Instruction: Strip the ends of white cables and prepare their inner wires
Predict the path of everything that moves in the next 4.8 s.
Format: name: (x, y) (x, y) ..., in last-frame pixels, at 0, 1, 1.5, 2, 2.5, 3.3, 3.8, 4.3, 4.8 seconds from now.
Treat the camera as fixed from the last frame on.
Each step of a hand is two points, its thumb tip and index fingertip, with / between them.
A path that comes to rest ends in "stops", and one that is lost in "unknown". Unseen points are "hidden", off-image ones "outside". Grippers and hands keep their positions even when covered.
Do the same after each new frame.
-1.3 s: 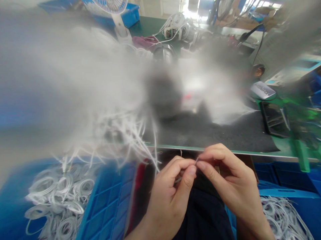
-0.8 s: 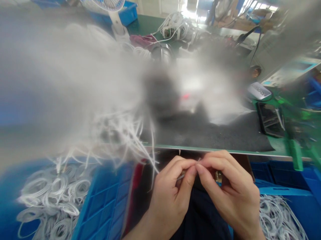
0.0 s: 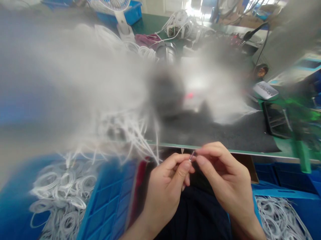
white cable with stripped end: (191, 159) (191, 161) (186, 159) (197, 161) (196, 162) (196, 162) (200, 163) (199, 162) (197, 162)
left hand: (189, 159)/(194, 163) (191, 159)/(195, 160) (182, 162)/(187, 160) (194, 163)/(199, 165) (193, 164)/(198, 165) (195, 164)/(198, 166) (198, 168)/(200, 167) (196, 166)/(199, 164) (195, 167)/(198, 165)
right hand: (199, 158)/(196, 155) (199, 162)/(200, 165) (200, 161)/(199, 159) (207, 162)/(206, 158) (202, 162)/(204, 166) (202, 158)/(204, 162) (206, 166)/(205, 158) (208, 166)/(204, 159) (207, 170)/(207, 167)

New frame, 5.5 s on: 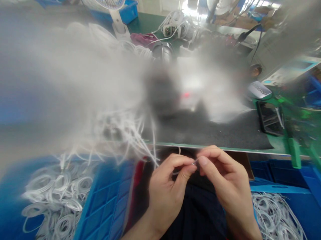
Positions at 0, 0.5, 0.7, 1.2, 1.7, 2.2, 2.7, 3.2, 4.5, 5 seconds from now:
right hand: (200, 158)/(199, 162) (199, 160)/(198, 165) (200, 163)/(200, 166) (202, 164)/(201, 163) (202, 167)/(196, 156) (202, 166)/(197, 156) (199, 165)/(200, 165) (202, 169)/(199, 169) (204, 173)/(202, 173) (202, 166)/(200, 170)

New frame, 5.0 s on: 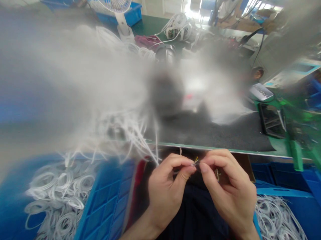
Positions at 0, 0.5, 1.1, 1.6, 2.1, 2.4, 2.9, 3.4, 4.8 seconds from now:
left hand: (191, 166)/(193, 167) (194, 167)/(196, 167) (192, 169)/(193, 170) (192, 167)/(193, 171) (192, 168)/(192, 164) (186, 172)/(189, 170) (183, 166)/(187, 169) (184, 165)/(187, 168) (191, 166)/(192, 164)
right hand: (204, 166)/(203, 170) (209, 171)/(201, 168) (199, 170)/(201, 174) (198, 169)/(198, 177) (198, 167)/(198, 173) (193, 169)/(193, 177) (193, 166)/(193, 172) (194, 165)/(194, 173) (198, 167)/(198, 175)

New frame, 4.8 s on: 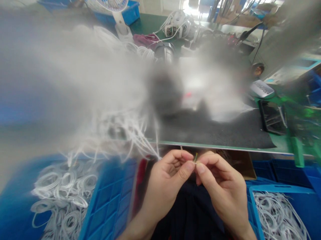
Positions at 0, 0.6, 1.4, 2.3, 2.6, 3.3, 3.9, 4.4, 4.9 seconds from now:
white cable with stripped end: (194, 161) (193, 161) (198, 164) (198, 166) (198, 166) (196, 168) (197, 171) (195, 167) (193, 164)
left hand: (192, 163)/(192, 161) (191, 163)/(192, 168) (195, 165)/(197, 172) (197, 168)/(200, 172) (196, 167)/(199, 172) (201, 169)/(202, 174) (202, 172)/(206, 179) (199, 165)/(203, 170) (198, 162)/(200, 169)
right hand: (199, 164)/(199, 172) (194, 165)/(199, 175) (203, 164)/(204, 170) (204, 164)/(206, 170) (205, 165)/(207, 171) (204, 166)/(208, 172) (206, 171)/(207, 168) (208, 160)/(209, 170) (206, 162)/(207, 163)

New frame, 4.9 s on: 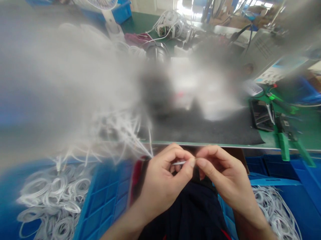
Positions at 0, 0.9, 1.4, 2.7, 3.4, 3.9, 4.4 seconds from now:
white cable with stripped end: (185, 162) (189, 163) (188, 159) (186, 158) (184, 157) (186, 156) (192, 152)
left hand: (190, 160)/(192, 167) (195, 163)/(198, 168) (194, 158)/(196, 162) (194, 156)/(193, 163) (191, 156)/(191, 162) (191, 156)/(194, 160) (198, 152)/(198, 158)
right hand: (197, 159)/(198, 161) (200, 160)/(200, 163) (201, 154)/(202, 163) (199, 157)/(200, 161) (204, 152)/(204, 157) (200, 154)/(201, 160) (204, 150)/(204, 156)

